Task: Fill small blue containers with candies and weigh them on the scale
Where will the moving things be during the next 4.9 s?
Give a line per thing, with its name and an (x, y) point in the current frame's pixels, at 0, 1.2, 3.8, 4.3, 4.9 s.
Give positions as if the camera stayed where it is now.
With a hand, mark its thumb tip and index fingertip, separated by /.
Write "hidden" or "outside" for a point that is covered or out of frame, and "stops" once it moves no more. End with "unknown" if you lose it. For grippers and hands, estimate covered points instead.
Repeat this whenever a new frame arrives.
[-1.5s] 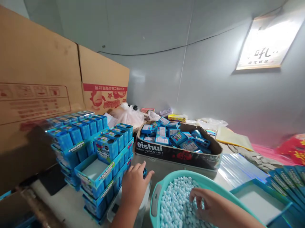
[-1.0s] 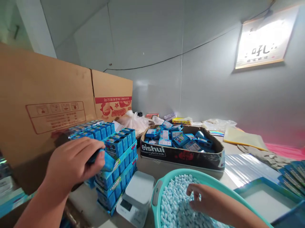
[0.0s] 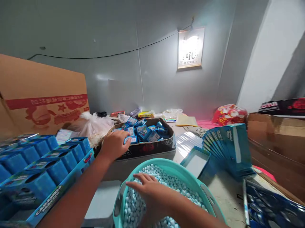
black cardboard box of containers: (141, 139) (136, 136) (135, 132) stops
blue candy container: hidden hidden (100, 187) (111, 172) (110, 169)
left hand: (129, 141)/(128, 138) (134, 154)/(127, 144) unknown
right hand: (138, 220)/(126, 181) (170, 140)/(171, 137) (111, 196)/(105, 179) (122, 170)/(114, 163) (113, 183)/(116, 172)

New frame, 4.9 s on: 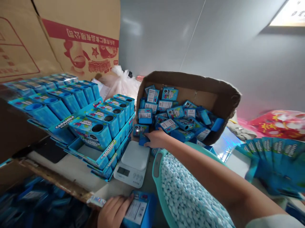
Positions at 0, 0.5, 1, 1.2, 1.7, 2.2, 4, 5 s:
blue candy container: (139, 210) (138, 205) (180, 162) (198, 144) (185, 162) (201, 156) (196, 153) (198, 161)
blue candy container: (142, 134) (144, 135) (153, 137) stops
handful of pale blue candies: hidden hidden hidden hidden hidden hidden (213, 172) (223, 153)
right hand: (144, 146)/(145, 136) (144, 133)/(147, 130) (199, 192)/(191, 160) (204, 219)/(192, 169) (193, 175)/(191, 161) (195, 194)/(188, 175) (213, 157)/(199, 159) (230, 142)/(225, 146)

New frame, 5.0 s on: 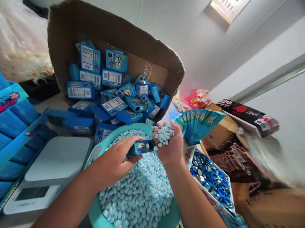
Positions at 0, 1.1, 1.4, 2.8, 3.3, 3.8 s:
blue candy container: (142, 148) (144, 149) (142, 146) (141, 148) (138, 145) (136, 142)
left hand: (142, 154)/(145, 138) (142, 155)/(151, 143) (143, 154)/(143, 137) (142, 154)/(144, 139) (140, 151)/(141, 137) (138, 146)/(136, 133)
right hand: (170, 121)/(166, 126) (168, 125)/(161, 130) (171, 125)/(158, 130) (161, 133)/(153, 124) (148, 140)/(149, 144) (163, 142)/(158, 138)

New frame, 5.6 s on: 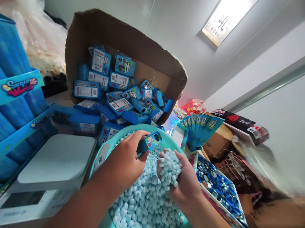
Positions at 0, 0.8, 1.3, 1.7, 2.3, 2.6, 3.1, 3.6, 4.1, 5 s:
blue candy container: (149, 142) (154, 154) (154, 151) (154, 155) (151, 154) (152, 153) (150, 153) (150, 147) (150, 139) (146, 141)
handful of pale blue candies: (169, 167) (184, 145) (183, 143) (171, 146) (169, 146) (172, 146) (172, 147) (169, 143) hidden hidden
left hand: (146, 149)/(150, 134) (151, 162)/(160, 143) (150, 161)/(159, 139) (151, 159)/(167, 146) (153, 157)/(161, 143) (154, 158)/(157, 145) (153, 157)/(157, 143) (151, 152)/(159, 139) (150, 145)/(153, 135) (149, 144)/(145, 136)
right hand: (175, 150)/(171, 150) (194, 130)/(190, 131) (190, 129)/(187, 132) (182, 127)/(177, 132) (181, 128)/(174, 131) (182, 128)/(175, 131) (180, 129)/(173, 132) (180, 129)/(172, 133) (170, 134)/(165, 130) (162, 137)/(154, 134)

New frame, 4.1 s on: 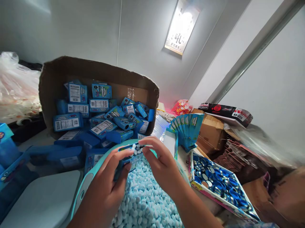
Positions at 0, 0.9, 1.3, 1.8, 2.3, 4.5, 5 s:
blue candy container: (129, 157) (128, 159) (128, 160) (129, 160) (128, 161) (128, 154) (32, 203)
left hand: (129, 163)/(132, 152) (130, 162)/(127, 154) (130, 162)/(128, 154) (130, 162)/(128, 154) (129, 164)/(128, 155) (125, 166)/(125, 155) (41, 215)/outside
right hand: (144, 147)/(138, 145) (141, 151)/(133, 150) (141, 153)/(134, 145) (138, 156)/(130, 147) (139, 156)/(135, 154) unknown

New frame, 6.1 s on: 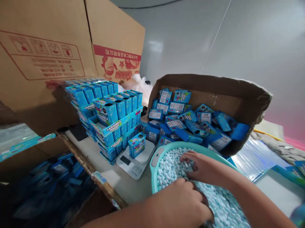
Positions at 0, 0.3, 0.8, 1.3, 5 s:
blue candy container: (137, 145) (137, 145) (137, 145) (139, 138) hidden
left hand: outside/(207, 221) outside (207, 208)/(207, 206) (148, 140)/(141, 133) unknown
right hand: (192, 173)/(181, 165) (193, 174)/(185, 168) (190, 172)/(184, 167) (186, 163)/(182, 160) (272, 226)/(242, 210)

